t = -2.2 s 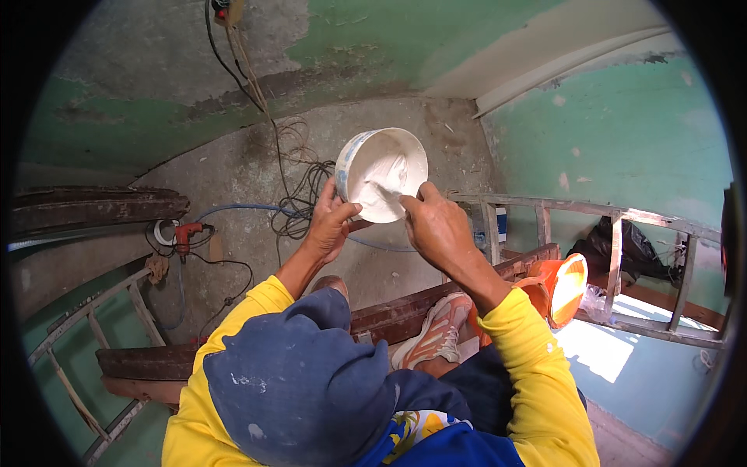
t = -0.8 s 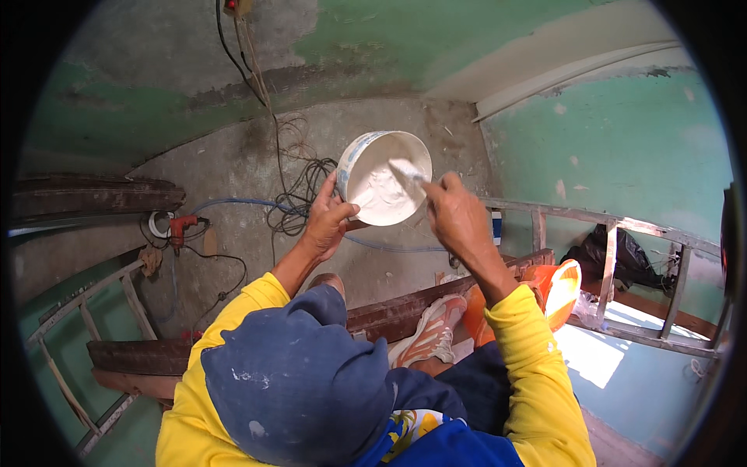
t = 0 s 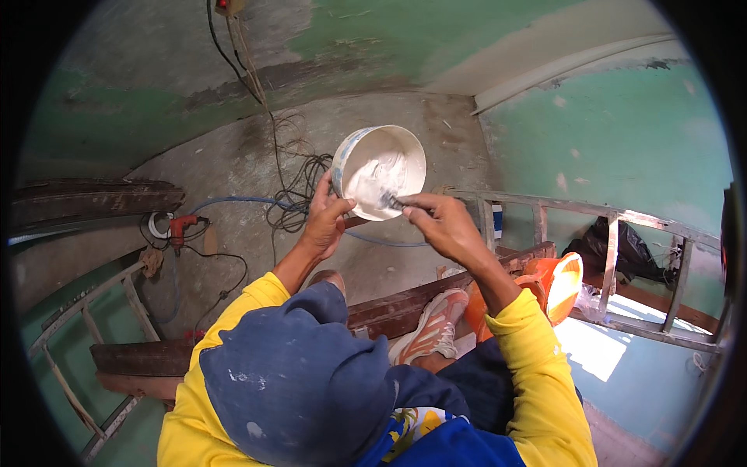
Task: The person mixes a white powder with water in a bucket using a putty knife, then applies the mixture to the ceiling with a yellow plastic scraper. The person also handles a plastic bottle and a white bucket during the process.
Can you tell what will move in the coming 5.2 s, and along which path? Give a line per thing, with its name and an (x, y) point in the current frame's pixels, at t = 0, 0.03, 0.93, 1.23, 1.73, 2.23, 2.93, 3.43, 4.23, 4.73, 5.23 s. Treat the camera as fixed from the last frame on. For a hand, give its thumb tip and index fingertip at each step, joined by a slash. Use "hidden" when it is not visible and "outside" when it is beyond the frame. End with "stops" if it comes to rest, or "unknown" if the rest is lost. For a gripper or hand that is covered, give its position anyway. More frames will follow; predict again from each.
metal putty knife with wooden handle: (399, 204) (399, 211) (398, 205) (399, 200) (418, 200) (409, 189) (391, 210) (430, 181) (405, 196) (407, 171) (395, 205)
right hand: (412, 212)/(407, 204) (414, 211)/(410, 204) (418, 215)/(412, 204) (418, 216)/(410, 202) (429, 204)/(426, 197) (421, 202)/(416, 193) (413, 217)/(409, 206) (438, 191)/(437, 186) (426, 196)/(423, 192) (423, 207)/(416, 192) (414, 216)/(411, 204)

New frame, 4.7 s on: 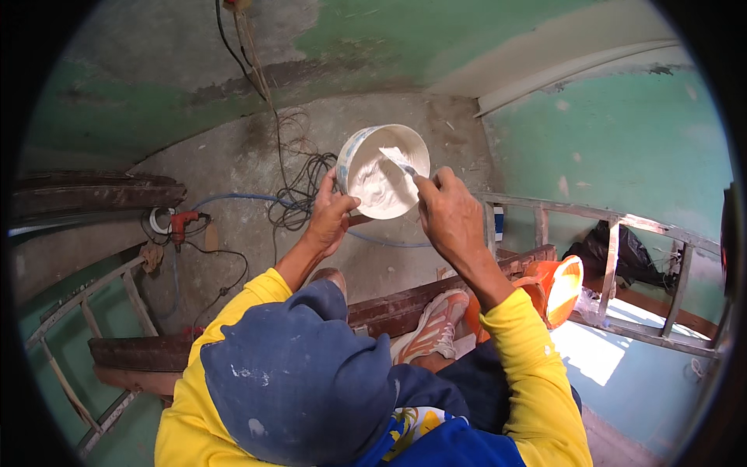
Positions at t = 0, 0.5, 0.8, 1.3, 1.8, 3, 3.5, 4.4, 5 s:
metal putty knife with wooden handle: (409, 170) (396, 204) (394, 204) (432, 167) (413, 192) (397, 192) (405, 207) (412, 170) (396, 196)
right hand: (424, 206)/(418, 191) (415, 215)/(412, 204) (412, 220)/(406, 206) (440, 192)/(438, 181) (418, 205)/(414, 198) (410, 207)/(405, 201) (412, 210)/(409, 204) (425, 196)/(425, 187) (407, 213)/(404, 204)

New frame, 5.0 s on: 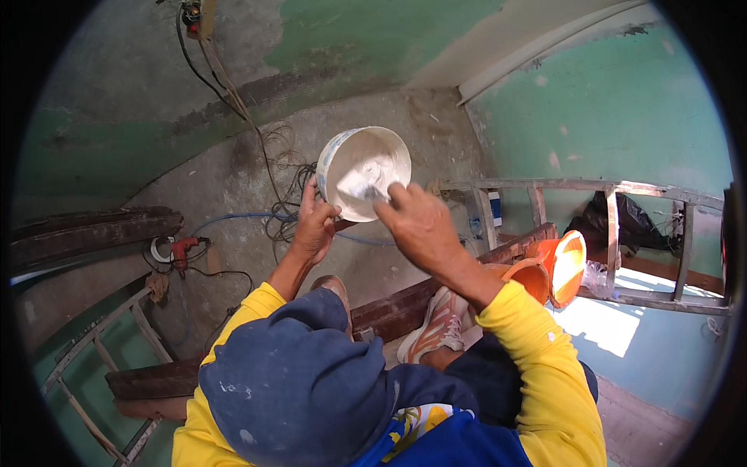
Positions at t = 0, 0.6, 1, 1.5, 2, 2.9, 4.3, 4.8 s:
metal putty knife with wooden handle: (377, 195) (381, 161) (368, 195) (381, 153) (401, 182) (372, 157) (386, 186) (408, 192)
right hand: (391, 210)/(387, 202) (396, 191)/(391, 178) (384, 211)/(382, 199) (402, 172)/(391, 162) (418, 206)/(411, 187) (383, 193)/(383, 176) (410, 198)/(399, 179) (420, 200)/(416, 190)

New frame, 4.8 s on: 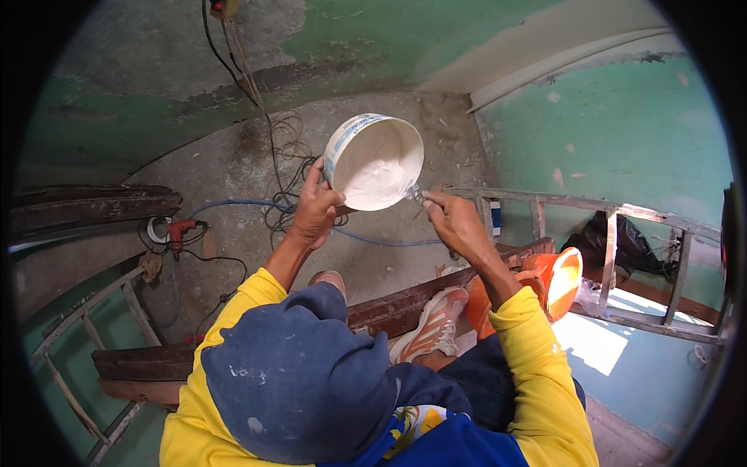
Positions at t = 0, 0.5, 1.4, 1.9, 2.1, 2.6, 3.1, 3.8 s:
metal putty knife with wooden handle: (418, 195) (411, 186) (397, 195) (394, 204) (399, 189) (399, 176) (407, 175) (396, 190)
right hand: (429, 205)/(426, 195) (418, 205)/(413, 192) (418, 207)/(414, 193) (409, 204)/(402, 205) (414, 199)/(410, 189) (414, 211)/(410, 195) (422, 198)/(420, 183) (412, 200)/(410, 188)

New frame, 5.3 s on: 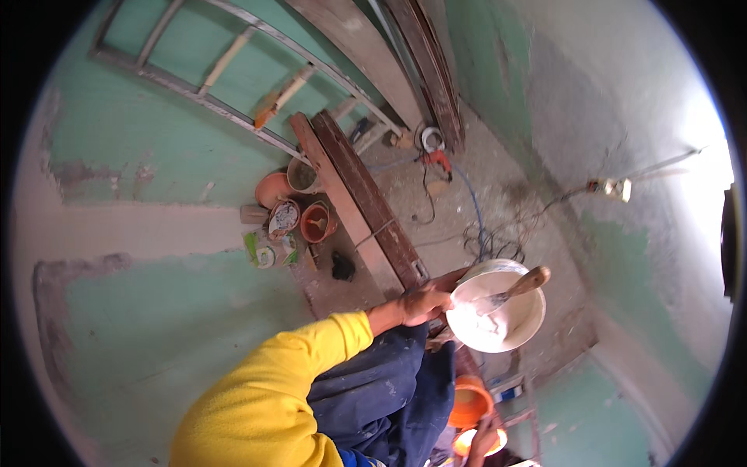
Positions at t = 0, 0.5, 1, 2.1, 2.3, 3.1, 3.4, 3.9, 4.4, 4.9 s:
small white plastic bucket: (495, 306) (361, 263) (257, 240) (329, 168) (333, 167) (326, 163) stops
metal putty knife with wooden handle: (510, 292) (510, 292) (510, 292) (510, 292) (510, 292) (331, 178) (331, 177) (334, 169) (310, 168) (233, 178)
yellow plastic scraper: (266, 113) (266, 113) (266, 113) (288, 86) (293, 90) (330, 153) (339, 152) (330, 147) (317, 139) (220, 154)
left hand: (452, 306)/(473, 277) (341, 293)/(355, 253) (261, 278)/(269, 265) (334, 190)/(335, 190) (339, 188)/(339, 189) (326, 177)/(328, 177) (329, 175)/(332, 182) (331, 168)/(337, 170) (304, 172)/(310, 171) (234, 190)/(228, 182)
right hand: (490, 415)/(483, 422) (534, 405)/(535, 409) (394, 181)/(403, 176) (290, 78)/(293, 78) (316, 72)/(321, 71) (365, 130)/(369, 149) (372, 137)/(376, 149) (361, 132)/(367, 147) (343, 130)/(348, 136) (240, 137)/(247, 141)

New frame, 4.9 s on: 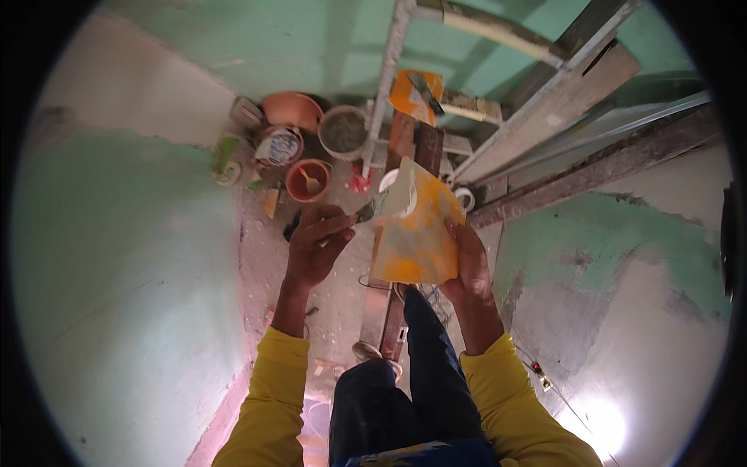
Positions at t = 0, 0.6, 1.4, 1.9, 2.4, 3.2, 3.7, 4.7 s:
metal putty knife with wooden handle: (361, 216) (191, 431) (147, 436) hidden hidden hidden hidden hidden
yellow plastic scraper: (417, 228) outside outside hidden hidden hidden hidden hidden
left hand: (349, 236)/(351, 220) (190, 435)/(187, 417) (196, 450)/(196, 438) unknown
right hand: (452, 220)/(433, 205) (331, 449)/(295, 411) outside unknown

